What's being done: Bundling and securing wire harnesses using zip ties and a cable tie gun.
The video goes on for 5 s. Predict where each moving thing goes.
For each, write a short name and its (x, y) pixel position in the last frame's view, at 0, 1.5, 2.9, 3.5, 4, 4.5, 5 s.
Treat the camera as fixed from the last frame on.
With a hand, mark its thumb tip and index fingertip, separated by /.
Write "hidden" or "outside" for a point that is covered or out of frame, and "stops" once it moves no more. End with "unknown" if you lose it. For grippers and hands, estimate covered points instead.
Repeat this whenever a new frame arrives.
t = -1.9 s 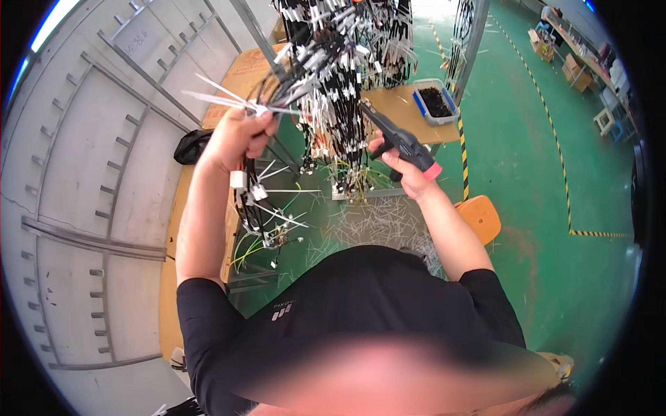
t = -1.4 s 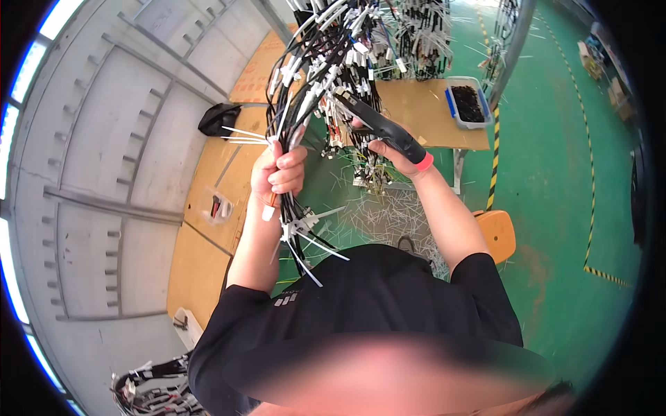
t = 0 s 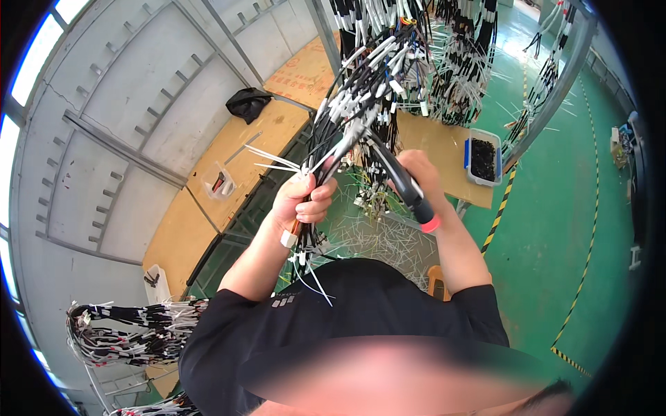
black cable tie gun with red end cap: (403, 181) (382, 213) (407, 233) (433, 226) (424, 227) (412, 247) (408, 245)
black wire harness bundle with white zip ties: (317, 158) (343, 177) (334, 184) (346, 190) (349, 191) (341, 188) (340, 190)
left hand: (307, 176)/(334, 159) (322, 201)/(337, 214) (331, 214)/(325, 204) (340, 215)/(329, 209) (342, 216)/(330, 210) (334, 210)/(335, 215) (336, 207)/(341, 217)
right hand: (387, 179)/(395, 168) (392, 208)/(391, 190) (391, 250)/(395, 228) (412, 244)/(410, 224) (401, 246)/(401, 226) (402, 245)/(412, 223) (390, 254)/(394, 228)

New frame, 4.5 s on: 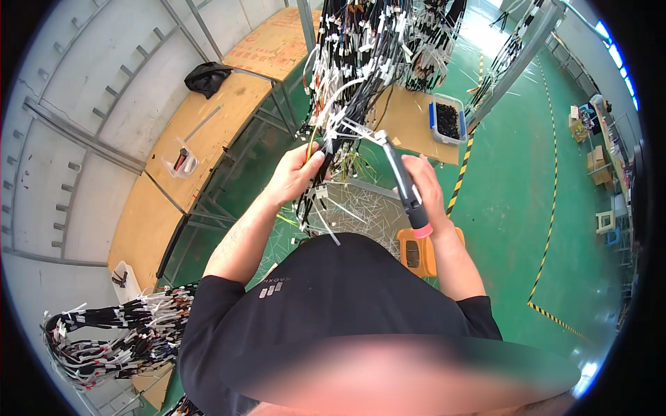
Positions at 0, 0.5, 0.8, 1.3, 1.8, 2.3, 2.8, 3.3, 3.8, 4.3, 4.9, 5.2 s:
black cable tie gun with red end cap: (407, 187) (409, 179) (410, 168) (431, 151) (436, 148) (374, 209) (443, 160) (434, 162) (392, 145) (474, 174) (406, 162) (407, 168)
left hand: (325, 157)/(325, 163) (329, 151)/(333, 164) (321, 144)/(333, 160) (320, 139)/(336, 159) (335, 152)/(321, 159) (355, 177)/(331, 159) (346, 161)/(338, 163) (333, 153)/(336, 162) (338, 154)/(341, 166) (324, 142)/(337, 160) (330, 147)/(341, 161) (333, 149)/(332, 166)
right hand: (396, 187)/(404, 163) (392, 190)/(393, 164) (396, 174)/(393, 147) (410, 173)/(405, 142) (422, 173)/(412, 143) (386, 200)/(377, 177) (426, 179)/(422, 153) (411, 180)/(402, 153) (378, 171)/(364, 142) (459, 202)/(444, 169) (398, 175)/(393, 151) (399, 174)/(392, 151)

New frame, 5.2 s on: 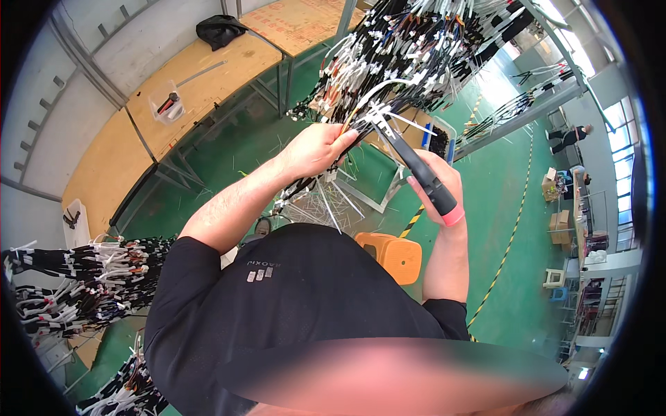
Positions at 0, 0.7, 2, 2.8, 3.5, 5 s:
black cable tie gun with red end cap: (421, 173) (400, 187) (381, 187) (442, 160) (450, 153) (429, 162)
left hand: (354, 134)/(344, 150) (355, 139)/(339, 149) (354, 144)/(339, 143) (343, 127)/(351, 133) (349, 134)/(346, 141) (347, 139)/(359, 111)
right hand: (411, 176)/(413, 153) (387, 185)/(399, 180) (388, 182)/(389, 167) (426, 177)/(421, 153) (441, 173)/(431, 153) (412, 179)/(409, 156)

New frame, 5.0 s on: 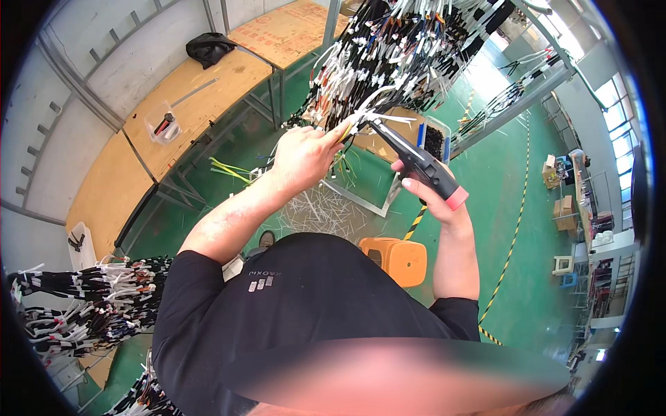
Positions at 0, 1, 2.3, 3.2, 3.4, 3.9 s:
black cable tie gun with red end cap: (421, 163) (402, 188) (463, 159) (448, 168) stops
black wire harness bundle with white zip ties: (352, 125) (347, 138) (370, 137) (365, 132) stops
left hand: (339, 148)/(349, 119) (329, 151)/(354, 153) (370, 155)/(374, 161) (363, 150)/(357, 164) stops
right hand: (406, 182)/(401, 160) (403, 187)/(411, 170) (454, 179)/(451, 156) (426, 188)/(425, 168) (433, 184)/(435, 165) (429, 187)/(432, 169)

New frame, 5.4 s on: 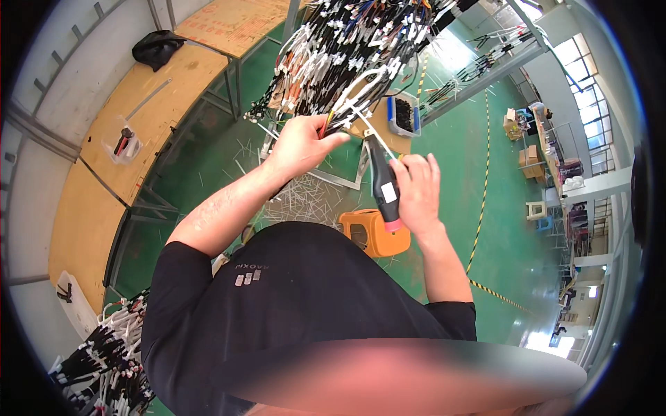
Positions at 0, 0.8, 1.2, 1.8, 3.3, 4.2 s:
black cable tie gun with red end cap: (384, 181) (426, 162) (418, 156) (418, 161) (372, 167) (350, 138)
black wire harness bundle with white zip ties: (341, 114) (350, 116) (348, 111) (350, 111) (328, 128) (292, 126)
left hand: (345, 139)/(324, 142) (339, 133)/(344, 110) (334, 132)/(342, 106) (334, 131)/(345, 105) (328, 131)/(334, 124) (268, 188)/(280, 177)
right hand: (398, 180)/(396, 161) (409, 180)/(406, 157) (403, 174)/(398, 155) (401, 180)/(397, 158) (356, 192)/(348, 144) (330, 166)/(321, 132)

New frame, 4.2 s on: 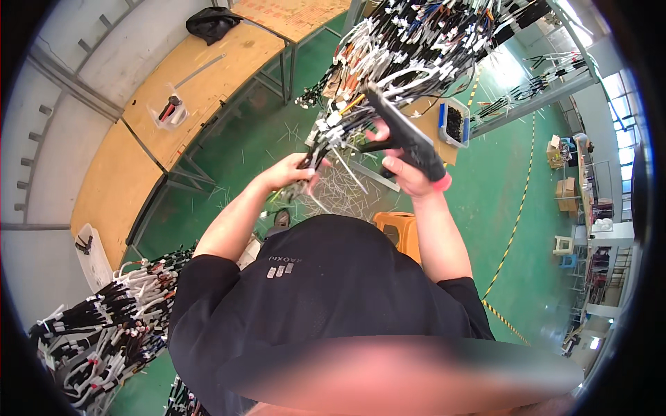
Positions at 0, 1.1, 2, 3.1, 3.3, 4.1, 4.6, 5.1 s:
black cable tie gun with red end cap: (408, 137) (373, 195) (383, 218) (426, 228) (423, 228) (411, 240) (408, 237) (451, 209)
black wire harness bundle with white zip ties: (349, 116) (355, 100) (364, 137) (382, 143) stops
left hand: (316, 173)/(328, 165) (273, 184)/(286, 182) (330, 217)/(342, 213) (347, 214)/(350, 210) (350, 214)/(350, 208) (347, 215)/(343, 214) (347, 216)/(344, 215) (339, 211)/(339, 214)
right hand: (385, 162)/(380, 126) (382, 193)/(380, 180) (380, 227)/(378, 203) (418, 241)/(418, 218) (412, 240)/(413, 217) (405, 243)/(406, 218) (396, 239)/(404, 228) (430, 219)/(433, 202)

